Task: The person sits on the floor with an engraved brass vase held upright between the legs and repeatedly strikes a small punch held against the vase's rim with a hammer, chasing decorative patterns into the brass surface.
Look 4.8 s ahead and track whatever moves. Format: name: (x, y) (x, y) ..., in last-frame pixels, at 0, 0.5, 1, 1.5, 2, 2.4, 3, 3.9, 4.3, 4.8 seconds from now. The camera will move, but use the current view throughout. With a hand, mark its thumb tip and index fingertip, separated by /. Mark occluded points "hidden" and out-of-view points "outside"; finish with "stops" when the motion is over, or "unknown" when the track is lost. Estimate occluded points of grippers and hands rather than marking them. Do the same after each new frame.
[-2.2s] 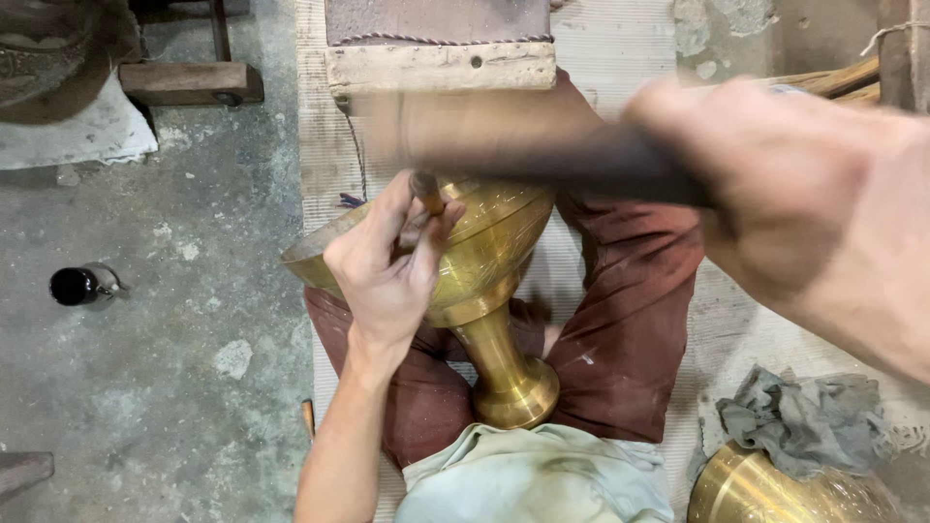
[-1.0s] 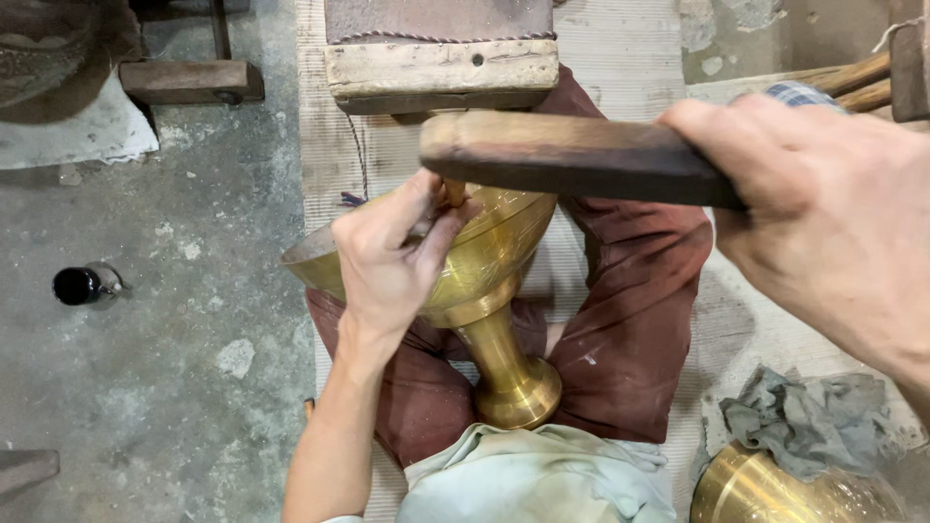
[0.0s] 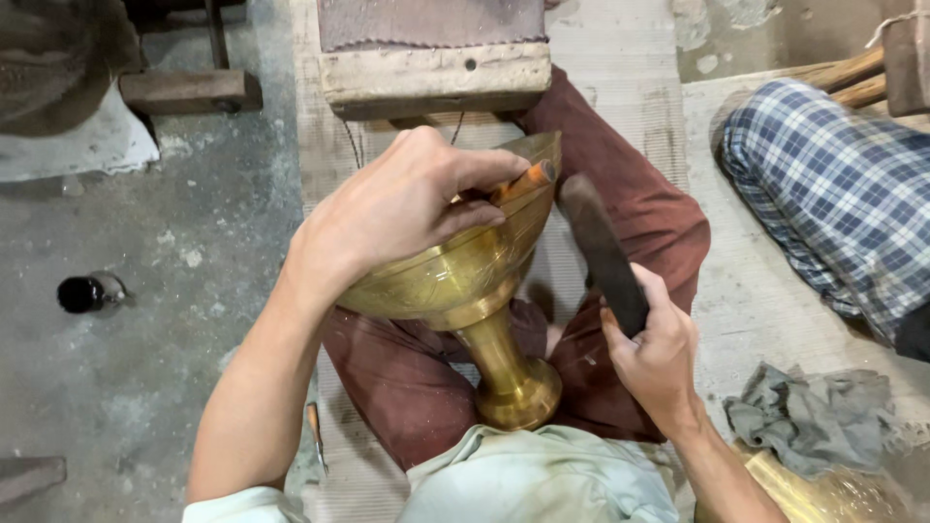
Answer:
dark flat wooden mallet: (613, 273) (674, 253) (638, 248) (702, 169) (635, 252) (708, 266) (694, 284) (661, 289) (719, 265) (685, 294)
small orange-handled punch: (520, 183) (528, 195) (501, 175) (451, 196) (507, 207) (505, 209) (526, 233) (513, 231) (507, 209) (520, 229)
left hand: (505, 214)/(533, 160) (503, 223)/(539, 180) (493, 208)/(517, 141) (455, 216)/(449, 161) (493, 234)/(522, 181) (484, 235)/(512, 183) (492, 230)/(549, 216) (470, 250)/(522, 211) (485, 241)/(509, 190) (468, 245)/(523, 212)
right hand: (608, 305)/(625, 266) (642, 267)/(670, 234) (641, 287)/(653, 243) (668, 226)/(691, 175) (658, 286)/(663, 241) (628, 299)/(668, 267) (626, 296)/(642, 287) (629, 306)/(660, 276) (631, 299)/(674, 263) (646, 293)/(682, 270)

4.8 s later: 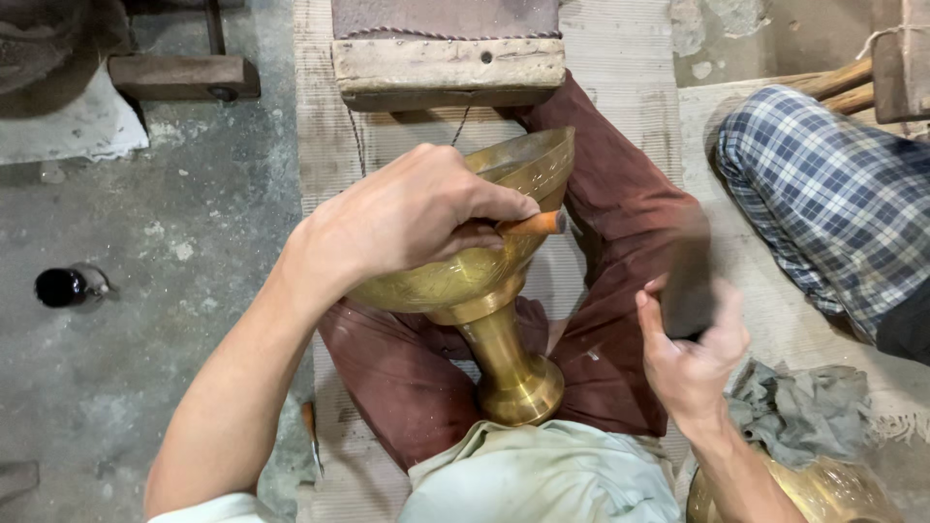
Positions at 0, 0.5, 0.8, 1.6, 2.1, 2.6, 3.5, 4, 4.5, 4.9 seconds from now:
dark flat wooden mallet: (687, 291) (707, 236) (648, 213) (640, 180) (685, 222) (706, 201) (587, 127) (604, 164) (560, 136) (698, 155)
small orange-handled punch: (530, 224) (512, 181) (504, 184) (451, 185) (502, 188) (508, 192) (422, 207) (398, 219) (420, 201) (470, 190)
left hand: (477, 239)/(535, 207) (493, 218)/(520, 165) (485, 217)/(505, 166) (458, 199)/(453, 155) (482, 220)/(510, 166) (488, 225)/(512, 169) (445, 214)/(422, 193) (438, 212)/(397, 197) (447, 208)/(418, 184) (469, 218)/(474, 172)
right hand: (647, 291)/(685, 267) (641, 267)/(680, 236) (685, 232)/(669, 187) (704, 197)/(673, 153) (650, 249)/(680, 200) (671, 232)/(706, 181) (662, 144)/(620, 79) (692, 168)/(645, 118) (649, 146)/(618, 100) (687, 200)/(707, 128)

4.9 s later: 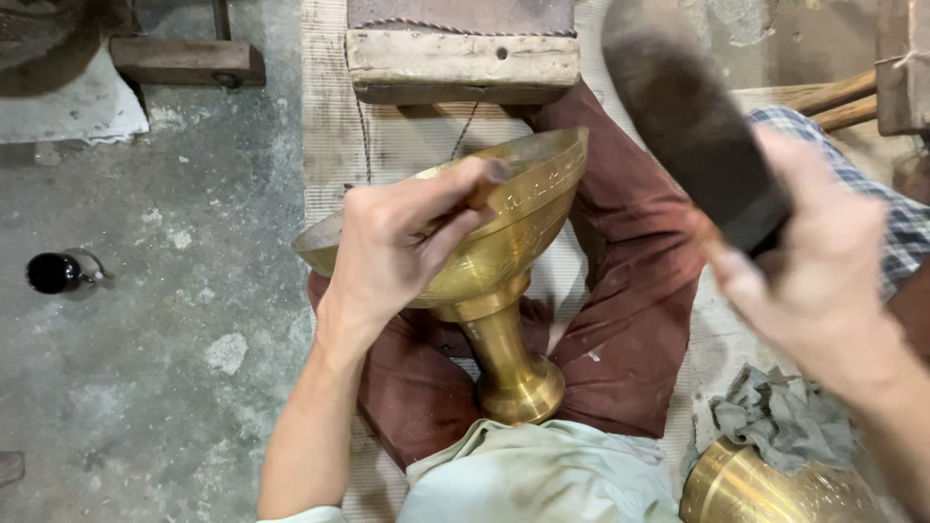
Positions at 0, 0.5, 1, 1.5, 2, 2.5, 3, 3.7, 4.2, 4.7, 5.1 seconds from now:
dark flat wooden mallet: (712, 160) (635, 269) (704, 237) (641, 245) (649, 205) (712, 248) (633, 280) (686, 304) (645, 234) (598, 180) (625, 278)
small orange-handled punch: (481, 187) (530, 221) (533, 192) (533, 202) (464, 192) (516, 217) (521, 241) (515, 239) (358, 223) (459, 179) (518, 166)
left hand: (478, 215)/(486, 169) (495, 240)/(536, 203) (513, 219)/(543, 171) (507, 225)/(540, 181) (462, 219)/(463, 157) (485, 240)/(532, 191) (486, 249)/(537, 225) (479, 254)/(520, 219) (363, 248)/(362, 204) (457, 207)/(452, 165) (521, 195)/(533, 137)
right hand: (697, 204)/(723, 133) (633, 284)/(653, 250) (635, 267)/(674, 242) (654, 284)/(661, 235) (685, 239)/(681, 187) (663, 268)/(693, 233) (655, 303)/(665, 263) (655, 294)/(702, 266) (600, 277)/(625, 236) (566, 228)/(582, 188) (589, 312)/(601, 292)

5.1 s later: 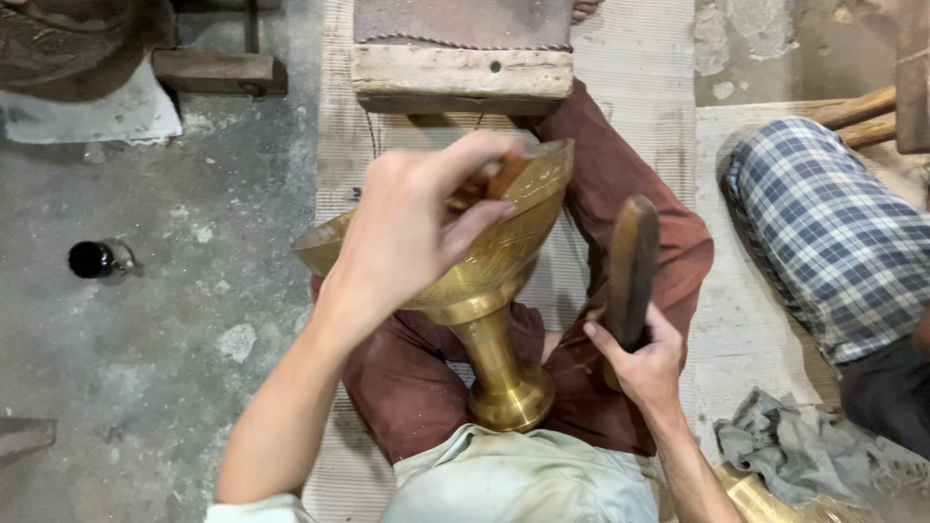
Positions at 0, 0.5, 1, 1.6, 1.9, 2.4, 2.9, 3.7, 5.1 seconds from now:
dark flat wooden mallet: (628, 291) (613, 260) (708, 236) (748, 150) (711, 169) (708, 193) (708, 238) (732, 172) (660, 172)
small orange-handled punch: (504, 174) (550, 159) (548, 161) (519, 157) (500, 166) (516, 161) (546, 175) (510, 169) (474, 185)
left hand: (508, 202)/(517, 147) (537, 196)/(570, 140) (538, 192)/(558, 149) (512, 188)/(520, 132) (500, 195)/(497, 145) (515, 190)/(532, 141) (517, 205)/(563, 153) (502, 196)/(508, 146) (481, 195)/(468, 166)
right hand: (590, 323)/(603, 303) (600, 304)/(628, 290) (675, 257)/(716, 226) (718, 201)/(759, 152) (740, 206)/(739, 155) (680, 256)/(725, 219) (658, 277)/(688, 243) (733, 234)/(758, 164) (741, 210)/(727, 139)

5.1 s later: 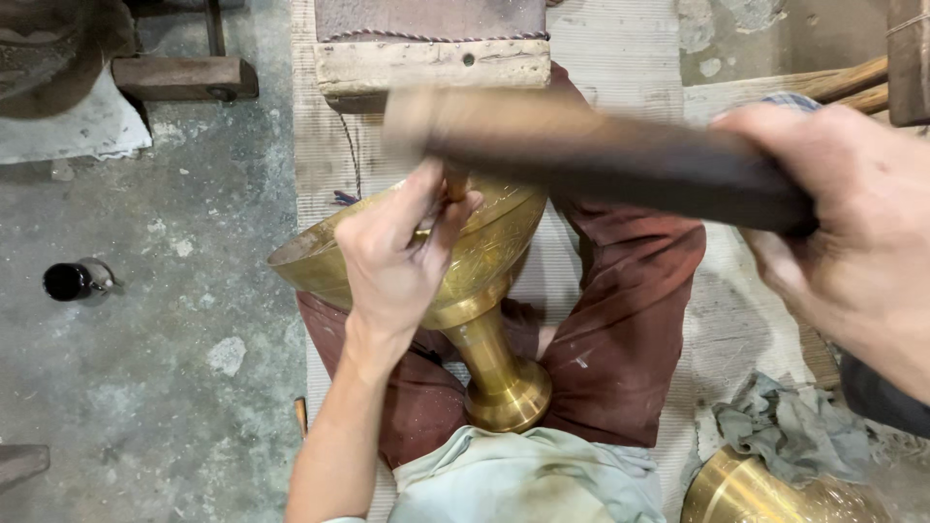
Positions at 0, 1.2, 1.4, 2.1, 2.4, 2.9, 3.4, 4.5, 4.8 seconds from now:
dark flat wooden mallet: (647, 163) (621, 264) (661, 256) (646, 241) (611, 230) (707, 151) (658, 202) (645, 270) (675, 289)
small orange-handled punch: (455, 185) (519, 152) (524, 154) (516, 165) (478, 165) (481, 170) (469, 174) (524, 208) (529, 218)
left hand: (463, 194)/(447, 166) (516, 189)/(538, 137) (509, 193)/(529, 142) (512, 197)/(529, 150) (483, 192)/(475, 134) (483, 200)/(472, 148) (473, 208)/(472, 150) (496, 229)/(541, 188) (491, 237)/(547, 203)
right hand: (732, 198)/(714, 125) (619, 311)/(638, 271) (628, 282)/(658, 260) (656, 284)/(678, 243) (655, 281)/(649, 225) (726, 204)/(722, 143) (693, 257)/(685, 205) (644, 305)/(680, 275) (610, 322)/(637, 307)

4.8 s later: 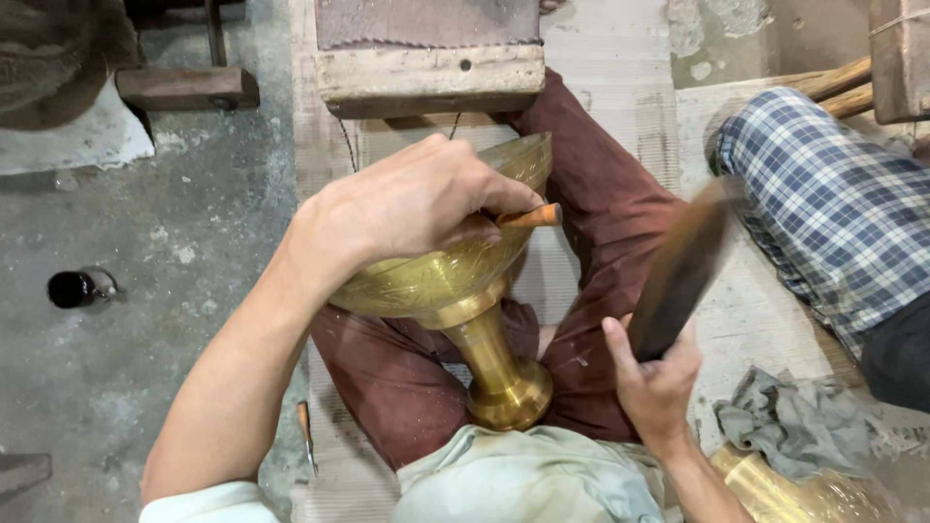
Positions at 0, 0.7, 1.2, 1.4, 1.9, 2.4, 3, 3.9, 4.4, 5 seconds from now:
dark flat wooden mallet: (673, 288) (637, 320) (627, 294) (610, 292) (675, 244) (642, 193) (648, 208) (650, 239) (640, 203) (584, 170)
small orange-handled punch: (527, 218) (521, 222) (516, 222) (512, 210) (505, 177) (467, 179) (428, 181) (499, 189) (465, 185) hidden
left hand: (490, 238)/(545, 203) (482, 243)/(527, 212) (478, 245)/(524, 209) (484, 234)/(527, 194) (487, 202)/(515, 156) (471, 205)/(473, 143) (440, 178)/(436, 148) (467, 210)/(504, 168) (467, 212)/(463, 161) (429, 214)/(405, 218)
right hand: (610, 321)/(636, 306) (611, 330)/(638, 311) (615, 325)/(649, 300) (616, 332)/(636, 297) (643, 281)/(667, 256) (713, 207)/(713, 176) (723, 233)/(706, 192) (663, 266)/(680, 223) (707, 230)/(711, 186) (717, 198)/(678, 132)

